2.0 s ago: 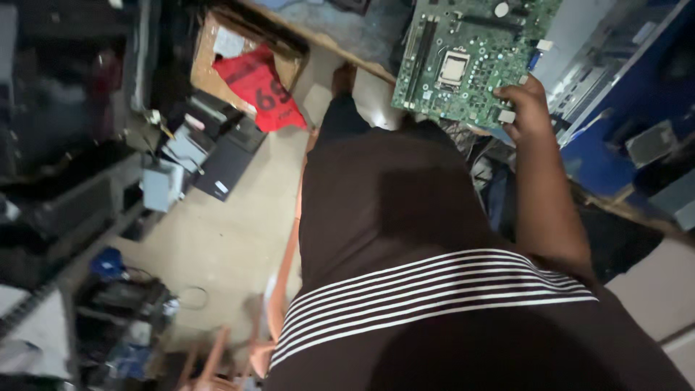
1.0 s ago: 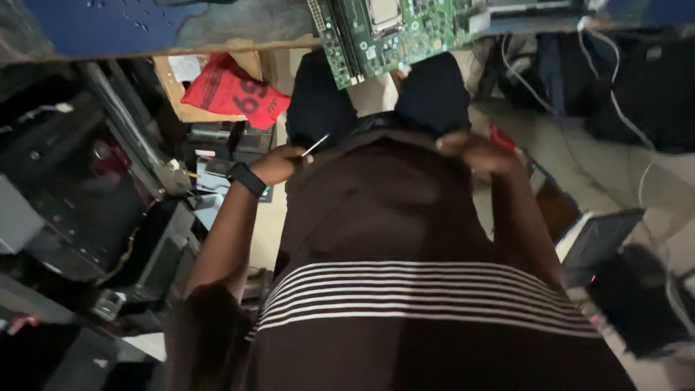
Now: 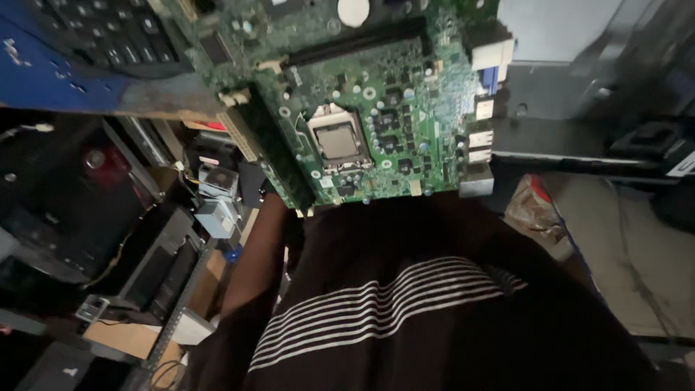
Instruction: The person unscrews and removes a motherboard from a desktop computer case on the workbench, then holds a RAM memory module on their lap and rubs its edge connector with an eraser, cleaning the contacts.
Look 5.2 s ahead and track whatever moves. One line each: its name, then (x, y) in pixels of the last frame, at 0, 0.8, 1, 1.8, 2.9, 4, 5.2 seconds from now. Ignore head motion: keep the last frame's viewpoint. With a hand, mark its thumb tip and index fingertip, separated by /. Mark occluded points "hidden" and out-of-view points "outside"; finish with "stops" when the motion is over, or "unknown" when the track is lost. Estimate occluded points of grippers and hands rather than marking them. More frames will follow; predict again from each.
green motherboard: (347, 92) (347, 92) (347, 92) (347, 92) outside outside outside
green-handled screwdriver: hidden hidden hidden (403, 174) (592, 182) (575, 209) (664, 209)
left hand: (324, 145)/(323, 145) (313, 101)/(312, 110) (312, 95)/(311, 104) (378, 201)/(386, 200) outside (254, 2)/outside (344, 144)/(361, 119)
right hand: (399, 111)/(397, 95) (405, 59)/(407, 56) (395, 67)/(401, 66) (427, 168)/(431, 142) (623, 254)/(660, 216) (585, 247)/(627, 239) (634, 215)/(652, 191)

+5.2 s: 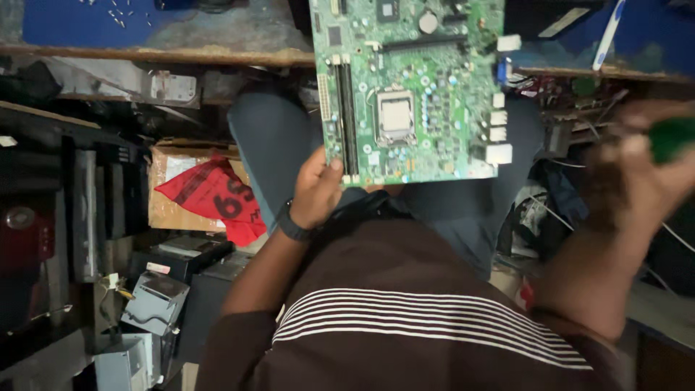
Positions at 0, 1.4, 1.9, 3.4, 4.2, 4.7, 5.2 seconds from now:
green motherboard: (410, 87) (594, 79) (442, 49) (382, 54) (406, 41) (411, 40) (413, 39)
green-handled screwdriver: (657, 139) hidden (578, 49) outside hidden hidden hidden
open desktop computer case: (548, 15) (416, 25) outside outside stops
green RAM module: (346, 117) (500, 75) (364, 81) (344, 69) stops
left hand: (339, 159)/(354, 140) (410, 78)/(410, 49) (391, 160)/(314, 75) (358, 136)/(298, 81) (365, 158)/(329, 91) (385, 151)/(335, 78) (390, 150)/(343, 79)
right hand: (638, 151)/(635, 140) outside (573, 38)/(552, 33) outside (590, 24)/(594, 18) outside (354, 7)/(371, 3)

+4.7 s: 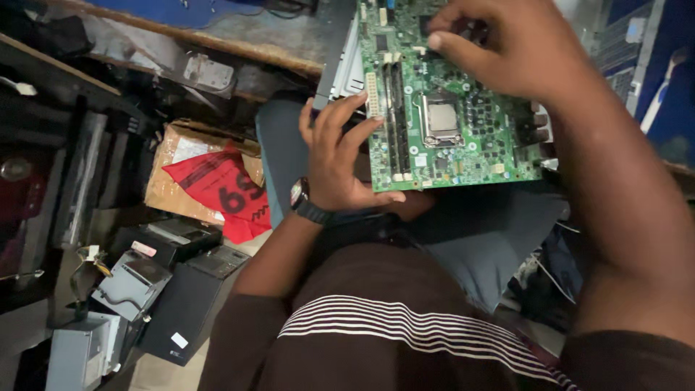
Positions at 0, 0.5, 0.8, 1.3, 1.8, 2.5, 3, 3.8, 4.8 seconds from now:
green RAM module: (397, 119) (397, 119) (397, 119) (397, 119) (397, 119) (397, 119) (397, 119) (399, 117) (386, 101)
left hand: (407, 193)/(375, 116) (412, 194)/(381, 118) (411, 194)/(381, 119) (411, 195)/(382, 120) (409, 193)/(380, 120) (405, 193)/(379, 115) (404, 188)/(375, 118) (395, 185)/(369, 115) (396, 180)/(377, 112)
right hand: (435, 44)/(438, 29) (404, 53)/(419, 52) (394, 55)/(414, 43) (394, 53)/(422, 46) unknown

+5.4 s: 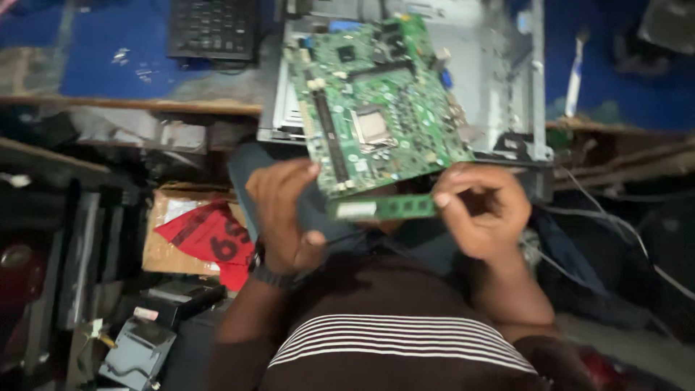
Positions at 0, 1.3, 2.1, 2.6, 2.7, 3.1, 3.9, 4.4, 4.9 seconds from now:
green RAM module: (387, 207) (385, 173) (410, 129) (409, 160) (407, 162) (395, 172) (394, 184) (395, 187) (397, 192)
white and blue toothbrush: (574, 76) (641, 98) (459, 184) (449, 188) (439, 190) (428, 192) (426, 206) (434, 198) (445, 186)
left hand: (329, 227)/(318, 170) (366, 195)/(361, 174) (384, 159)/(392, 115) (390, 184)/(388, 167) (391, 187)/(388, 173) (379, 186)/(389, 160) (379, 197)/(390, 162) (375, 196)/(383, 162) (379, 199)/(393, 170)
right hand: (442, 190)/(458, 174) (617, 107)/(618, 106) (450, 193)/(447, 178) (447, 190)/(437, 187) (438, 192)/(434, 189) (427, 196)/(427, 197) (437, 207)/(436, 204) (434, 201)/(430, 204) (437, 203)/(436, 205)

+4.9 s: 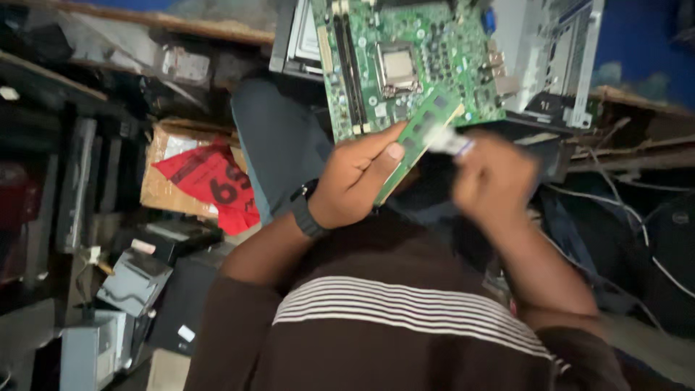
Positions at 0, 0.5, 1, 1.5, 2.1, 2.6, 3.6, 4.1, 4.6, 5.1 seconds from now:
green RAM module: (415, 146) (424, 150) (411, 137) (416, 139) (417, 151) (414, 158) (405, 183) (408, 163) (412, 166) (411, 190)
white and blue toothbrush: (465, 147) (500, 131) (453, 173) (431, 182) (439, 182) (445, 174) (489, 177) (427, 201) (432, 210) (430, 202)
left hand: (395, 150)/(414, 120) (403, 161)/(411, 139) (400, 140)/(415, 125) (397, 143)/(417, 120) (402, 155)/(420, 127) (403, 164)/(421, 135) (406, 193)/(400, 183) (394, 185)/(405, 174) (389, 188)/(406, 180) (392, 182)/(410, 196)
right hand: (454, 164)/(452, 166) (505, 136)/(498, 131) (450, 172)/(451, 168) (427, 184)/(436, 190) (441, 174)/(447, 181) (453, 160)/(459, 167) (490, 181)/(475, 173) (427, 201)/(433, 205) (427, 209)/(436, 209) (434, 192)/(439, 197)

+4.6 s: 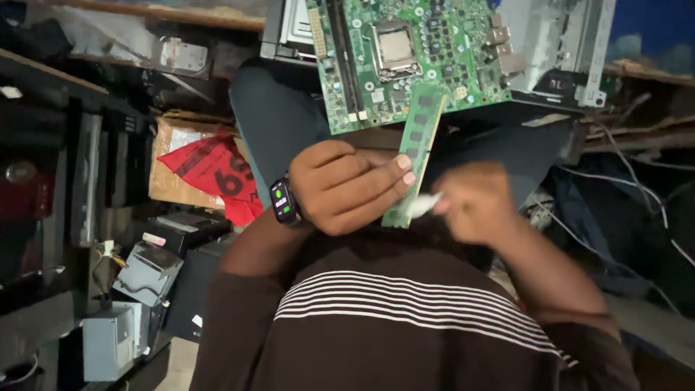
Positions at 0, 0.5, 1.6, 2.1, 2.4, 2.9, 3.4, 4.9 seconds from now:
green RAM module: (414, 156) (413, 181) (427, 187) (433, 187) (432, 193) (431, 193) (432, 195) (438, 200)
white and blue toothbrush: (438, 200) (435, 192) (465, 161) (460, 186) (466, 156) (464, 155) (471, 148) (474, 183)
left hand: (390, 179)/(407, 171) (394, 173)/(412, 188) (410, 190)/(421, 201) (413, 190)/(425, 200) (414, 195)/(428, 202) (417, 195)/(422, 203) (419, 199)/(426, 204) (420, 206)/(431, 211)
right hand: (433, 199)/(442, 198) (440, 181)/(445, 186) (465, 166)/(472, 177) (458, 174)/(466, 181) (466, 154)/(466, 163) (462, 152)/(462, 161) (472, 147)/(472, 156) (471, 181)/(470, 179)

